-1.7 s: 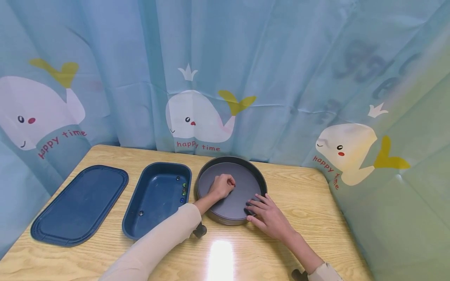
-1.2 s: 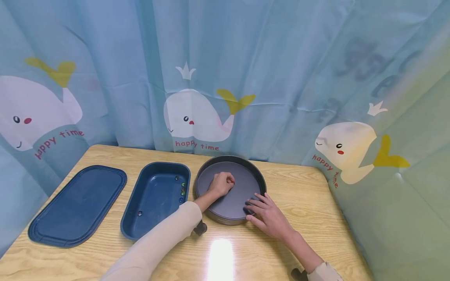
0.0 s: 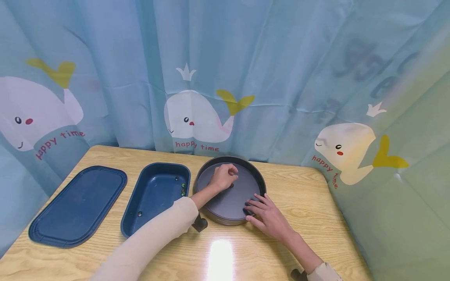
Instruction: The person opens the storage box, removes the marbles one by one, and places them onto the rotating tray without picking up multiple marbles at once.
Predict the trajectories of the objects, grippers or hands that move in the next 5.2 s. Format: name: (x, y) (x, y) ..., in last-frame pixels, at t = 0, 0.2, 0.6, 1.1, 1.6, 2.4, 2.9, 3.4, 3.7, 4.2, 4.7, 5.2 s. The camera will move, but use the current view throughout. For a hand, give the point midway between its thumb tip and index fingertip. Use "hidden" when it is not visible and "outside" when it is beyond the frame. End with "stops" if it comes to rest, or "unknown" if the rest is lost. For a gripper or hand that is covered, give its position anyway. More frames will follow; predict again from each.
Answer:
dark glass marble: (176, 178) (176, 178) (176, 178) (176, 178) (176, 178) (176, 178) (177, 178) (176, 179) (176, 178) (179, 171) (186, 163) (207, 170)
left hand: (237, 175) (238, 170) (222, 162) (190, 165) (177, 169) (178, 175) (178, 177) (177, 178) (177, 178) (179, 170) (186, 163) (207, 170)

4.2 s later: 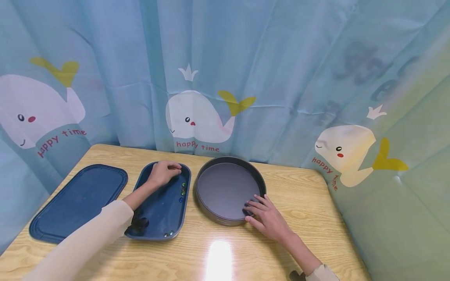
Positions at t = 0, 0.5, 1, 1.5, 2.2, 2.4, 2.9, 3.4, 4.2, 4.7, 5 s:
dark glass marble: (180, 170) (187, 163) (207, 170) (218, 175) (224, 177) (224, 178) (223, 181) (223, 182) (222, 182) (209, 207) (209, 207)
left hand: (179, 169) (187, 163) (208, 170) (219, 176) (225, 177) (224, 179) (223, 181) (224, 181) (223, 181) (226, 171) (221, 165)

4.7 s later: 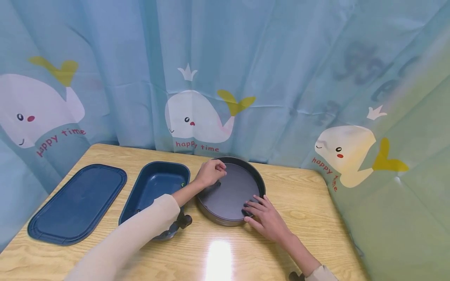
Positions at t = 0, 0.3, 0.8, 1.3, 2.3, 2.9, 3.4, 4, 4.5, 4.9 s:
yellow-green glass marble: (182, 184) (182, 184) (182, 184) (182, 184) (182, 184) (182, 184) (182, 184) (182, 183) (181, 178) (183, 169)
left hand: (226, 171) (220, 165) (193, 167) (180, 174) (180, 183) (180, 184) (180, 183) (181, 182) (181, 178) (182, 170)

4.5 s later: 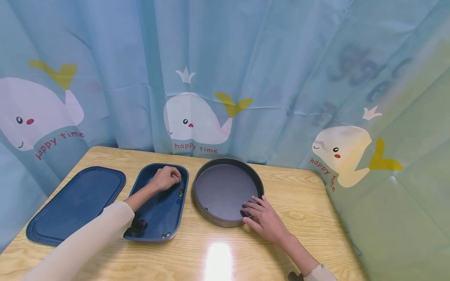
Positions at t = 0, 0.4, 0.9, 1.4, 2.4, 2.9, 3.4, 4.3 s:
yellow-green glass marble: (180, 180) (182, 170) (194, 169) (209, 173) (222, 181) (222, 186) stops
left hand: (179, 180) (181, 171) (193, 169) (210, 173) (222, 181) stops

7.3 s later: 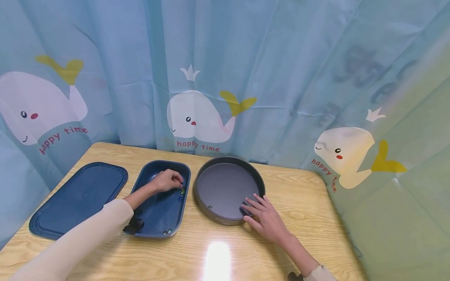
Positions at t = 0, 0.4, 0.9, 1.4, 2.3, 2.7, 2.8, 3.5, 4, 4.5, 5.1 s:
amber glass marble: (182, 191) (182, 191) (183, 189) (183, 179) (203, 169) (213, 170) (215, 171) (225, 176) (225, 180) stops
left hand: (181, 185) (182, 187) (183, 187) (183, 179) (203, 169) (213, 171) (215, 172) (225, 176) (225, 180) stops

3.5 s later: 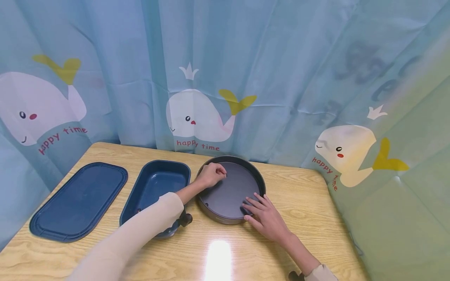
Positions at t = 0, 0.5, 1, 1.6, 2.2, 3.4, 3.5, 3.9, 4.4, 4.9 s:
amber glass marble: (225, 176) (225, 179) (224, 181) (225, 181) (220, 191) stops
left hand: (225, 176) (226, 180) (225, 181) (225, 182) (223, 174) (186, 180) (185, 181) (183, 184) (181, 188) (181, 189)

